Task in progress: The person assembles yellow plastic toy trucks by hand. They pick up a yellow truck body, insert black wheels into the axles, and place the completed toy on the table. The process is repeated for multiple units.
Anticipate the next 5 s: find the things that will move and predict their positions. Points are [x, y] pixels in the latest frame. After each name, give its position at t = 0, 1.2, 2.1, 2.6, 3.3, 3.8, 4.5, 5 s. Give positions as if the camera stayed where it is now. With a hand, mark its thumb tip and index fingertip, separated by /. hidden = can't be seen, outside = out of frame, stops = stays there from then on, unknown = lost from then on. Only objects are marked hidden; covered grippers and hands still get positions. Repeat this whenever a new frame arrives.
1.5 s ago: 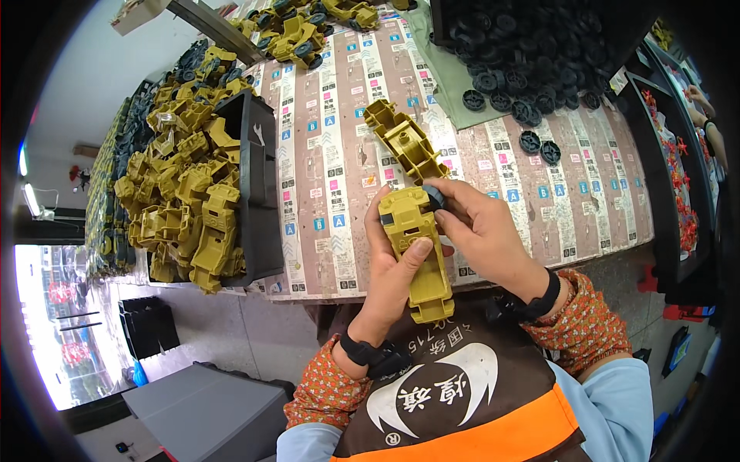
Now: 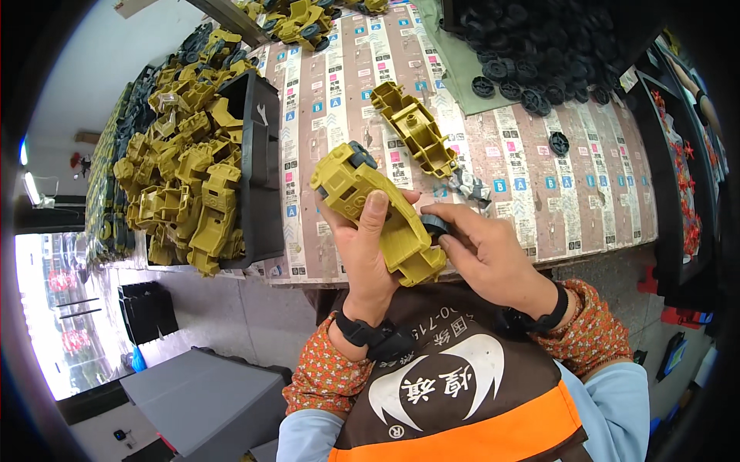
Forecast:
yellow toy truck body: [379, 214] [359, 28] hidden hidden hidden hidden hidden hidden
yellow toy truck body: [414, 129] [414, 129] [407, 134] [454, 257] [367, 220] [401, 227] [421, 228] [424, 238]
black toy wheel: [435, 224] [356, 42] hidden hidden hidden hidden hidden hidden
black toy wheel: [558, 143] [558, 143] [558, 143] [558, 143] [558, 143] [558, 143] [547, 172] [454, 193]
small gray plastic scraps: [469, 187] [469, 187] [469, 187] [469, 187] [454, 188] [633, 150] [625, 148] [625, 148]
left hand: [379, 192]/[358, 174] [353, 210]/[342, 183] [397, 168]/[383, 145] [462, 242]/[470, 209] [350, 208]/[366, 180] [390, 213]/[405, 184] [412, 208]/[417, 181] [416, 215]/[424, 199]
right hand: [450, 240]/[433, 211] [381, 19]/[369, 30] [435, 178]/[427, 123] [492, 218]/[489, 220] [485, 215]/[475, 189] [598, 154]/[598, 132] [544, 176]/[546, 159] [458, 200]/[449, 182]

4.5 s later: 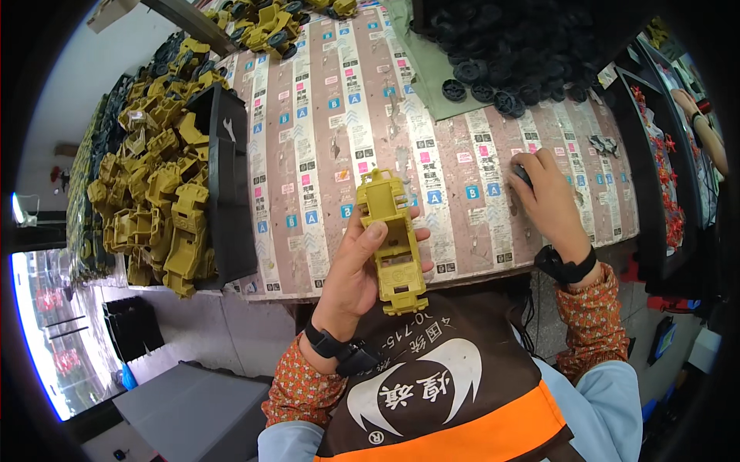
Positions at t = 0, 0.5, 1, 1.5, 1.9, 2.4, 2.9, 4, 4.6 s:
yellow toy truck body: [391, 241] [394, 252] [394, 254] [411, 264] [371, 241] [374, 242] [373, 242] [348, 230] [347, 230]
black toy wheel: [521, 176] [423, 204] [414, 212] [433, 236] [411, 221] [386, 205] [385, 206] [340, 179] [344, 182]
black toy wheel: hidden hidden hidden hidden hidden [462, 131] [434, 153] stops
black toy wheel: hidden hidden hidden hidden hidden [489, 139] [465, 162] stops
left hand: [380, 223]/[386, 192] [385, 230]/[394, 210] [402, 236]/[386, 210] [418, 249]/[402, 214] [374, 217]/[368, 202] [375, 220]/[368, 205] [378, 224]/[366, 203] [328, 204]/[353, 190] [359, 215]/[326, 194]
right hand: [519, 179]/[520, 161] [429, 210]/[419, 191] [424, 233]/[415, 197] [448, 247]/[422, 207] [572, 61]/[583, 50] [469, 99]/[482, 66] [479, 137]/[468, 111] [420, 267]/[401, 233] [426, 272]/[411, 235]

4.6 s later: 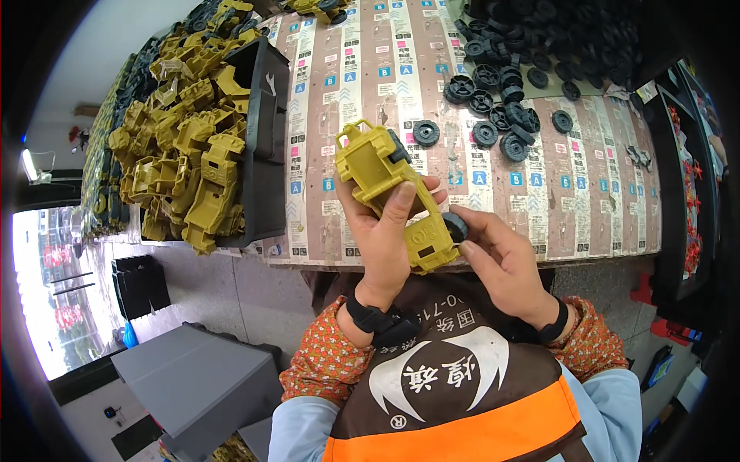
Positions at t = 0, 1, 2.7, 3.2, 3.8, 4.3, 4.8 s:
yellow toy truck body: [395, 196] [447, 222] [407, 234] [416, 240] [423, 238] [365, 208] [366, 205]
black toy wheel: [454, 228] hidden [374, 199] [386, 206] [400, 196] [359, 190] [309, 183]
black toy wheel: [425, 133] [425, 133] [427, 179] [436, 197] [443, 195] [345, 149] [348, 147]
black toy wheel: [484, 134] [484, 134] [484, 134] [484, 134] [484, 134] [438, 195] [428, 217]
left hand: [409, 183]/[373, 158] [352, 214]/[412, 170] [416, 214]/[382, 174] [432, 226]/[389, 174] [438, 222]/[405, 180] [354, 183]/[369, 177] [366, 183]/[369, 172]
right hand: [465, 252]/[454, 212] [507, 201]/[496, 190] [433, 194]/[421, 159] [449, 219]/[436, 178] [479, 175]/[469, 156] [456, 209]/[439, 175] [441, 226]/[423, 200]

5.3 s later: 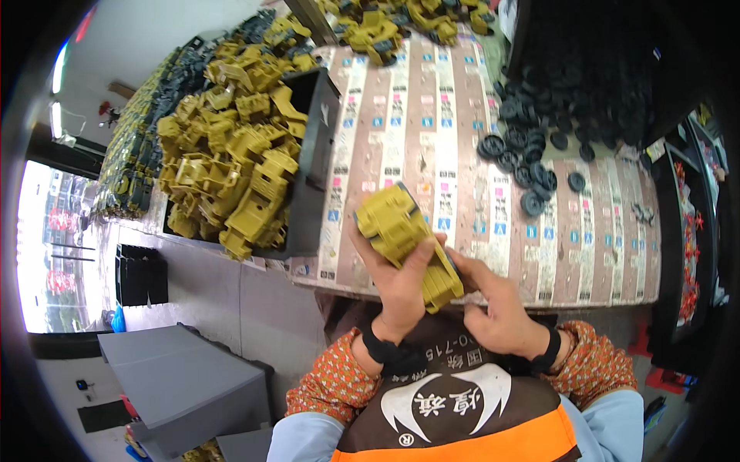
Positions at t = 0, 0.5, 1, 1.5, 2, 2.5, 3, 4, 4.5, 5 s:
yellow toy truck body: [409, 245] [407, 160] hidden hidden hidden hidden hidden hidden hidden hidden
yellow toy truck body: hidden hidden hidden [224, 161] [222, 152] [215, 136] [423, 166] [469, 252] [435, 250] [450, 266]
yellow toy truck body: hidden hidden hidden hidden hidden hidden [395, 173] [475, 174] stops
black toy wheel: [408, 196] [362, 139] hidden hidden hidden hidden hidden hidden hidden hidden
black toy wheel: [436, 229] [417, 203] hidden hidden hidden hidden hidden hidden hidden hidden
black toy wheel: hidden hidden hidden hidden hidden hidden hidden hidden [543, 189] [558, 212]
left hand: [431, 242]/[370, 204] [359, 211]/[338, 189] [341, 241]/[346, 219] [248, 257]/[236, 235] [231, 254]/[213, 239] [261, 190]/[228, 171] [430, 226]/[424, 192] [438, 230]/[460, 206] [439, 254]/[442, 209] [421, 223]/[455, 220]
right hand: [468, 304]/[451, 255] [441, 190]/[433, 183] [318, 49]/[324, 30] [263, 197]/[237, 142] [264, 166]/[249, 127] [277, 152]/[261, 107] [453, 224]/[454, 184] [494, 284]/[479, 220] [554, 199]/[548, 182] [565, 225]/[567, 199]

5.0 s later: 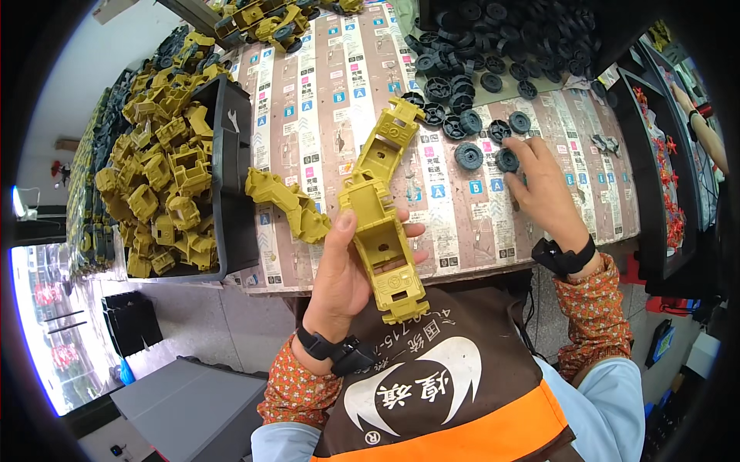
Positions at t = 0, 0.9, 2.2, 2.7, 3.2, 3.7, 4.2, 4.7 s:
yellow toy truck body: [383, 248] [390, 257] [381, 239] [358, 230] [350, 227] [349, 228] [417, 257] [369, 213]
black toy wheel: [506, 161] [419, 213] [390, 192] [357, 176] [347, 174] [360, 191] hidden hidden
black toy wheel: [468, 157] [468, 157] [469, 156] [417, 232] [418, 250] [388, 227] [355, 202] [320, 176]
left hand: [341, 209]/[385, 195] [377, 220]/[386, 204] [363, 204]/[374, 189] [312, 203]/[359, 185] [326, 206]/[327, 182] [353, 223]/[314, 185] [374, 212]/[403, 186] [352, 202]/[366, 172]
right hand: [517, 173]/[513, 144] [432, 217]/[411, 199] [479, 169]/[469, 136] [427, 253]/[413, 213] [428, 265]/[413, 229] [444, 290]/[405, 236] [474, 216]/[460, 183] [474, 189]/[473, 161]

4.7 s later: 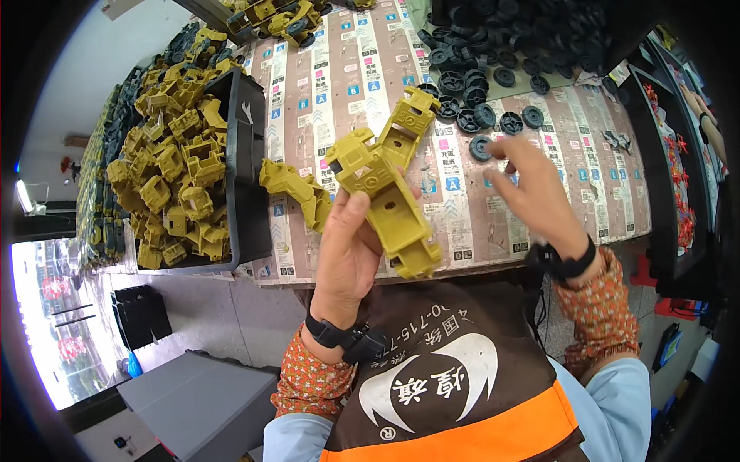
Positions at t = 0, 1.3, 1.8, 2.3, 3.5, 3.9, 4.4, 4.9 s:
yellow toy truck body: [384, 203] [431, 239] [388, 215] [365, 196] [378, 95] outside hidden hidden
yellow toy truck body: [405, 131] [405, 131] [405, 131] [405, 131] [405, 131] [405, 131] [358, 161] [344, 189]
black toy wheel: [335, 166] [403, 203] hidden hidden hidden hidden hidden hidden
black toy wheel: [481, 148] [459, 201] [390, 152] [338, 137] [310, 75] hidden hidden hidden
black toy wheel: [484, 115] [484, 115] [488, 119] [427, 200] [392, 128] hidden hidden hidden
left hand: [367, 193]/[381, 164] [447, 237]/[405, 188] [383, 192]/[398, 187] [354, 180]/[357, 163] [307, 195]/[303, 168] [307, 220]/[305, 196] [363, 185]/[337, 139] [364, 185]/[362, 146]
right hand: [488, 183]/[487, 154] [471, 232]/[450, 169] [492, 127]/[486, 101] [434, 212]/[418, 185] [420, 103]/[397, 105] outside [445, 135]/[409, 120] [489, 126]/[483, 106]

